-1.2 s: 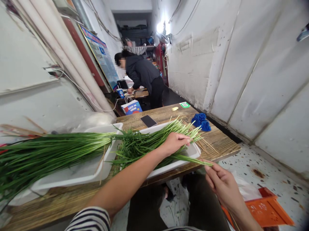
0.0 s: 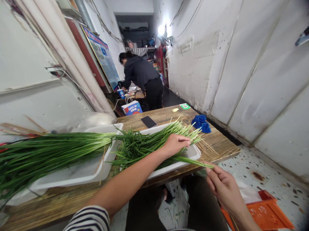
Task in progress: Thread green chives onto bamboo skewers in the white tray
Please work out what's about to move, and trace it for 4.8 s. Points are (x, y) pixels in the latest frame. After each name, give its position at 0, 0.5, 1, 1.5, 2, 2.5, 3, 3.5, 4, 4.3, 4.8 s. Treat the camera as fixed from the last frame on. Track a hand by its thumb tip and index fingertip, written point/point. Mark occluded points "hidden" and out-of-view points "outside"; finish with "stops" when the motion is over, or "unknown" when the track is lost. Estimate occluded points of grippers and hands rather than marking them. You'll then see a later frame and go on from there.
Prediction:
bamboo skewer threaded with green chives: (196, 162) (196, 163) (196, 162) (196, 155) (197, 158) stops
left hand: (191, 142)/(192, 143) (191, 143)/(191, 147) (190, 144)/(191, 149) (192, 145)/(195, 146) (187, 146)/(186, 147) (192, 148)/(190, 151) (187, 147)/(188, 151) (188, 143)/(188, 148) (188, 137)/(189, 136) stops
right hand: (206, 167)/(200, 163) (206, 168)/(200, 164) (204, 166)/(199, 164) (202, 155)/(198, 151) (204, 160)/(200, 154) (205, 161)/(200, 156) stops

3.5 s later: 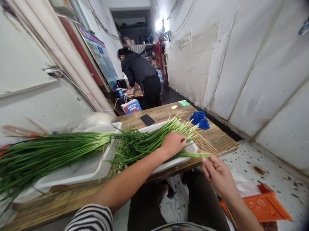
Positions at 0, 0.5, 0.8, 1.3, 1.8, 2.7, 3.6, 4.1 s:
left hand: (186, 140)/(185, 144) (185, 134)/(187, 133) (186, 134)/(186, 132) (186, 135)/(187, 133) (198, 151)/(200, 150) (185, 135)/(189, 131) (187, 138)/(191, 135) (185, 136)/(188, 132)

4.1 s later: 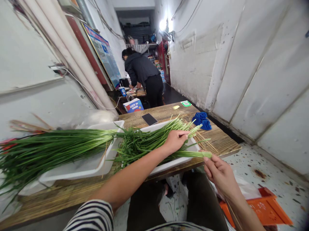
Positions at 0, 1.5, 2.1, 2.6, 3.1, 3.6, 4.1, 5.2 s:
left hand: (186, 136)/(190, 133) (187, 136)/(190, 133) (192, 143)/(198, 143) (187, 138)/(190, 138) (188, 134)/(189, 132) stops
right hand: (203, 157)/(200, 156) (202, 157)/(201, 159) (202, 152)/(206, 162) (202, 153)/(208, 164) (203, 153)/(212, 163) stops

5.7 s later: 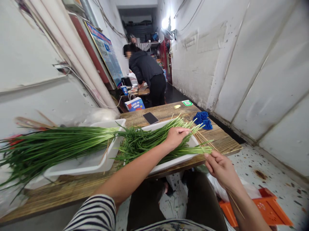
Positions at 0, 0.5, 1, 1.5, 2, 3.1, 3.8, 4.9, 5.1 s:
left hand: (188, 132)/(190, 130) (189, 134)/(192, 132) (189, 136)/(192, 136) (189, 134)/(191, 138) (191, 131)/(192, 129) (191, 131)/(191, 130) (190, 131)/(191, 130) (191, 135)/(194, 135) (193, 139)/(192, 139)
right hand: (204, 153)/(212, 164) (203, 153)/(212, 164) (203, 152)/(204, 158) (203, 151)/(205, 158) (203, 151)/(206, 159) (203, 151)/(210, 162) (203, 152)/(210, 162) (204, 151)/(207, 156) (204, 151)/(208, 159)

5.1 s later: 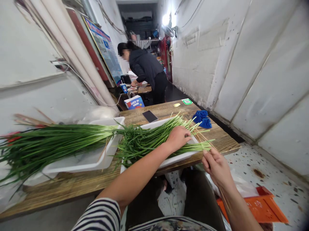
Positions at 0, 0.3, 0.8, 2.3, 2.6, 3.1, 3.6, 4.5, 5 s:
left hand: (191, 138)/(191, 138) (189, 138)/(190, 139) (191, 131)/(192, 129) (189, 131)/(191, 129) (189, 131)/(191, 128) (189, 131)/(191, 128) (192, 134)/(195, 133) (190, 133)/(192, 134) (187, 130)/(190, 128)

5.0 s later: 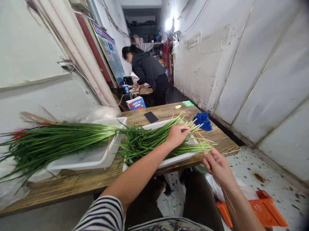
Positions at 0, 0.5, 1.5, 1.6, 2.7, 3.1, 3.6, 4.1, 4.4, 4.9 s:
left hand: (187, 131)/(190, 129) (188, 131)/(191, 129) (188, 132)/(191, 129) (188, 132)/(190, 129) (191, 136)/(193, 133) (191, 135)/(195, 135) (196, 143)/(199, 145) (194, 135)/(198, 134) (192, 131)/(195, 127) (190, 133)/(195, 133)
right hand: (204, 150)/(206, 157) (203, 149)/(205, 155) (203, 149)/(205, 155) (203, 150)/(205, 154) (203, 149)/(205, 154) (202, 150)/(202, 152) (202, 153)/(199, 154) (201, 152)/(198, 153) (202, 151)/(203, 156) (202, 151)/(203, 154)

